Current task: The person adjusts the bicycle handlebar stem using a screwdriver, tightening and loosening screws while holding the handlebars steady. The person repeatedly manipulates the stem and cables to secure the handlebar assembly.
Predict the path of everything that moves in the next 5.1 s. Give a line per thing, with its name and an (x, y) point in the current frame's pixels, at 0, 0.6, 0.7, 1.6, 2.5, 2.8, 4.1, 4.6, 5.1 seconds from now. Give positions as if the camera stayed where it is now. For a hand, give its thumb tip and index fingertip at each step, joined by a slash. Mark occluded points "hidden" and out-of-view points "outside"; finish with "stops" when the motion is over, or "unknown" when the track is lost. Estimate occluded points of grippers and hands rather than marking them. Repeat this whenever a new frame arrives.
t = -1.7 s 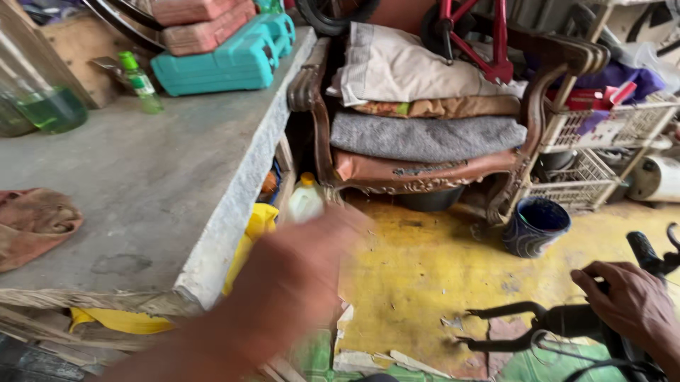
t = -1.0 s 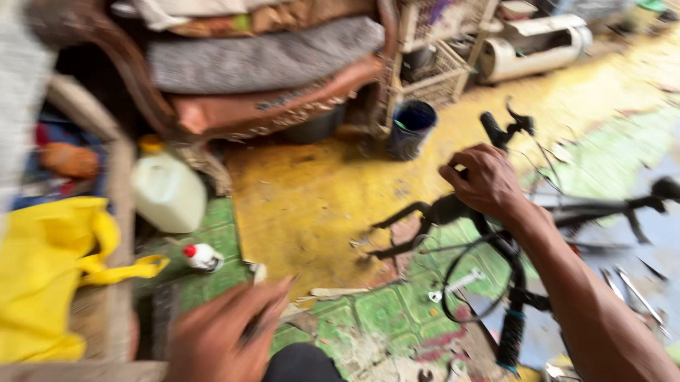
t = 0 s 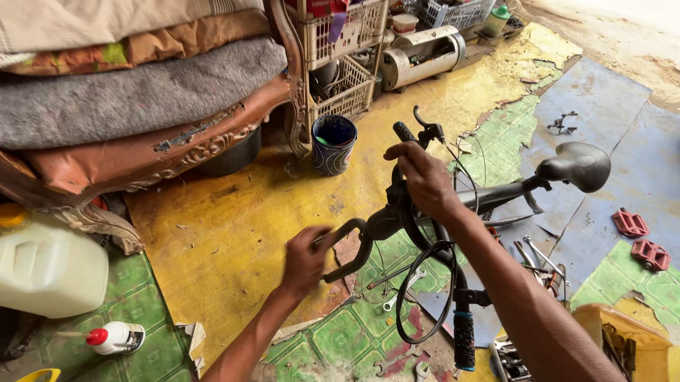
black bicycle frame with handlebar: (452, 207) (463, 206) (462, 204) (466, 204) (466, 204) (466, 204) stops
thin metal hex key: (320, 240) hidden hidden (372, 201) (371, 203) (371, 204) (287, 300) (288, 305) (339, 220)
left hand: (335, 236)/(332, 230) (384, 207)/(380, 203) (385, 205)/(380, 204) (384, 196)/(376, 209) (387, 193)/(374, 218) (387, 200)/(380, 216) (308, 292)/(298, 299) (300, 294)/(299, 291) (356, 219)/(355, 210)

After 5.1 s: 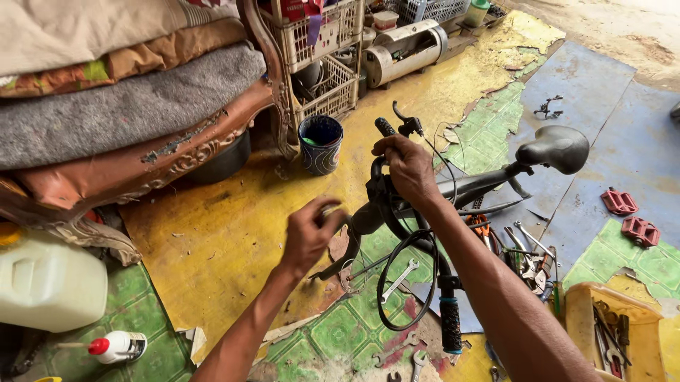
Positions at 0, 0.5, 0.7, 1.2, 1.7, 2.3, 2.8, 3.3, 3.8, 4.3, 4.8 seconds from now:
black bicycle frame with handlebar: (441, 196) (443, 195) (447, 195) (454, 196) (456, 197) stops
thin metal hex key: (322, 216) (368, 198) hidden hidden hidden (372, 200) (360, 189) (349, 179) (338, 169) (359, 175) (360, 178)
left hand: (339, 214)/(337, 206) (377, 195)/(380, 184) (379, 197)/(377, 186) (383, 199)/(383, 187) (383, 199)/(382, 183) (378, 197)/(373, 186) (377, 177)/(379, 170) (371, 181)/(367, 168) (351, 160)/(356, 169) (337, 164)/(353, 171) (340, 170)/(353, 177)
right hand: (390, 149)/(378, 149) (392, 185)/(378, 167) (390, 201)/(381, 171) (391, 204)/(382, 174) (391, 203)/(382, 170) (397, 210)/(389, 179) (394, 200)/(386, 172) (391, 202)/(384, 173) (393, 203)/(386, 175) (386, 202)/(379, 177) (386, 203)/(381, 178)

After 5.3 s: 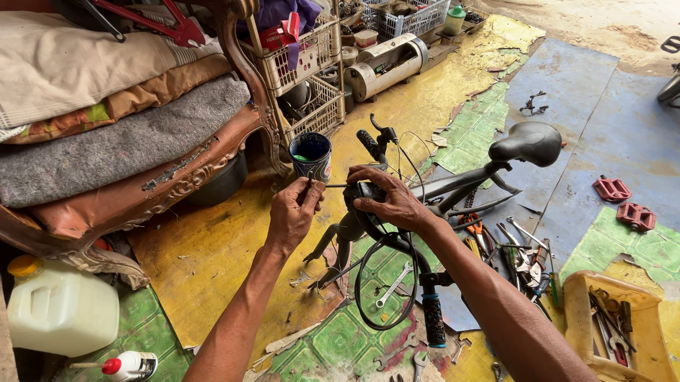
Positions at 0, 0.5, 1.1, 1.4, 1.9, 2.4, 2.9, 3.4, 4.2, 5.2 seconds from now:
left hand: (321, 183)/(323, 193) (318, 179)/(323, 200) (315, 186)/(305, 198) (310, 182)/(314, 197) (317, 183)/(315, 192) (307, 180)/(305, 183) (309, 179)/(319, 197) (321, 183)/(312, 192) (312, 185)/(309, 210) (310, 169)/(317, 178)

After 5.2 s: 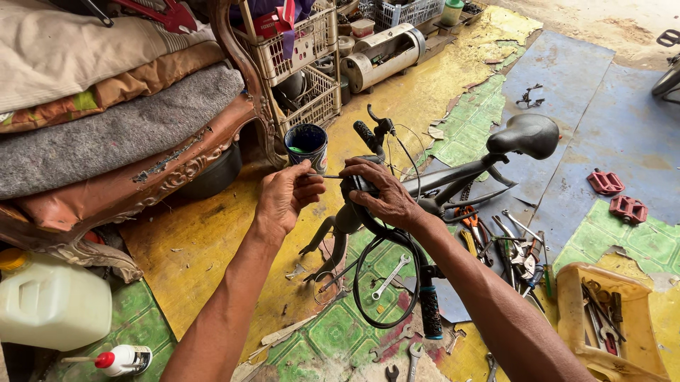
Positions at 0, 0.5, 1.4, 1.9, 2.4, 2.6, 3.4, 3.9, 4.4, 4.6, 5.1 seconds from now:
thin metal hex key: (327, 176) (331, 179) (299, 191) (347, 176) (350, 170) (339, 168) (354, 174) (337, 169) (338, 170) (335, 170) (346, 166)
left hand: (307, 159)/(314, 168) (324, 181)/(321, 174) (301, 173)/(305, 173) (347, 175)/(344, 174) (342, 174)/(340, 174) (343, 166)/(335, 182) (344, 178)/(342, 174) (346, 168)/(334, 184) (345, 170)/(337, 182) (345, 171)/(336, 178) (349, 170)/(339, 174)

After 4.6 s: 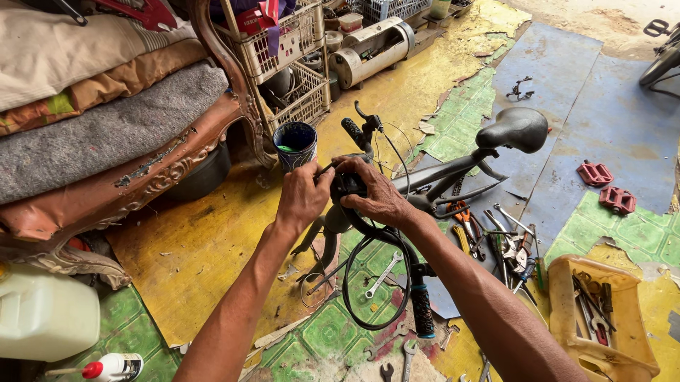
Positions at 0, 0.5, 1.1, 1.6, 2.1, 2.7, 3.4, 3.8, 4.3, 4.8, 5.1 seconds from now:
thin metal hex key: (323, 170) (334, 166) (340, 193) (341, 192) (325, 187) (321, 177) (329, 192) (334, 181) (337, 184) (328, 193) (335, 187)
left hand: (333, 171)/(324, 178) (336, 169)/(327, 174) (338, 194)/(335, 188) (336, 192)/(333, 185) (333, 181)/(327, 181) (329, 171)/(333, 194) (340, 187)/(337, 187) (341, 180)/(332, 186) (344, 183)/(333, 186) (335, 188)/(334, 185) (341, 186)/(337, 183)
right hand: (344, 202)/(338, 171) (346, 201)/(336, 162) (348, 197)/(339, 171) (348, 200)/(338, 169) (343, 208)/(339, 172) (345, 228)/(367, 224) (350, 221)/(367, 224) stops

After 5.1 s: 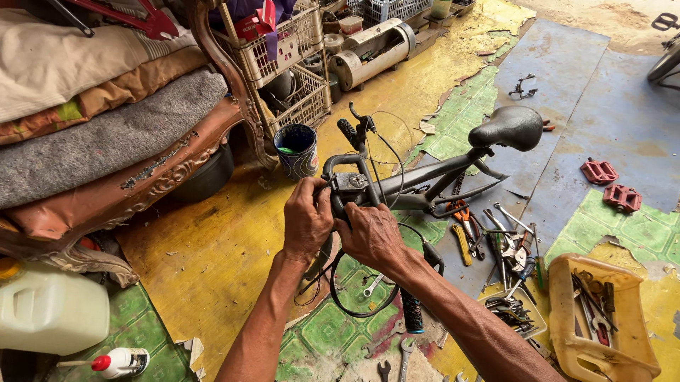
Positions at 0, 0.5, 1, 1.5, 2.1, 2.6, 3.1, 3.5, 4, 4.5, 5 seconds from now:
thin metal hex key: (322, 188) (320, 185) (306, 187) (312, 185) (319, 192) (320, 188) (319, 188) (324, 184) (319, 185) (326, 185) (326, 191)
right hand: (337, 220)/(353, 225) (337, 223)/(356, 229) (343, 211)/(358, 206) (380, 191)/(384, 208) (377, 195)/(387, 212) (376, 196)/(381, 211) (377, 198)/(382, 212) (377, 203)/(380, 212) (374, 206)/(376, 215) stops

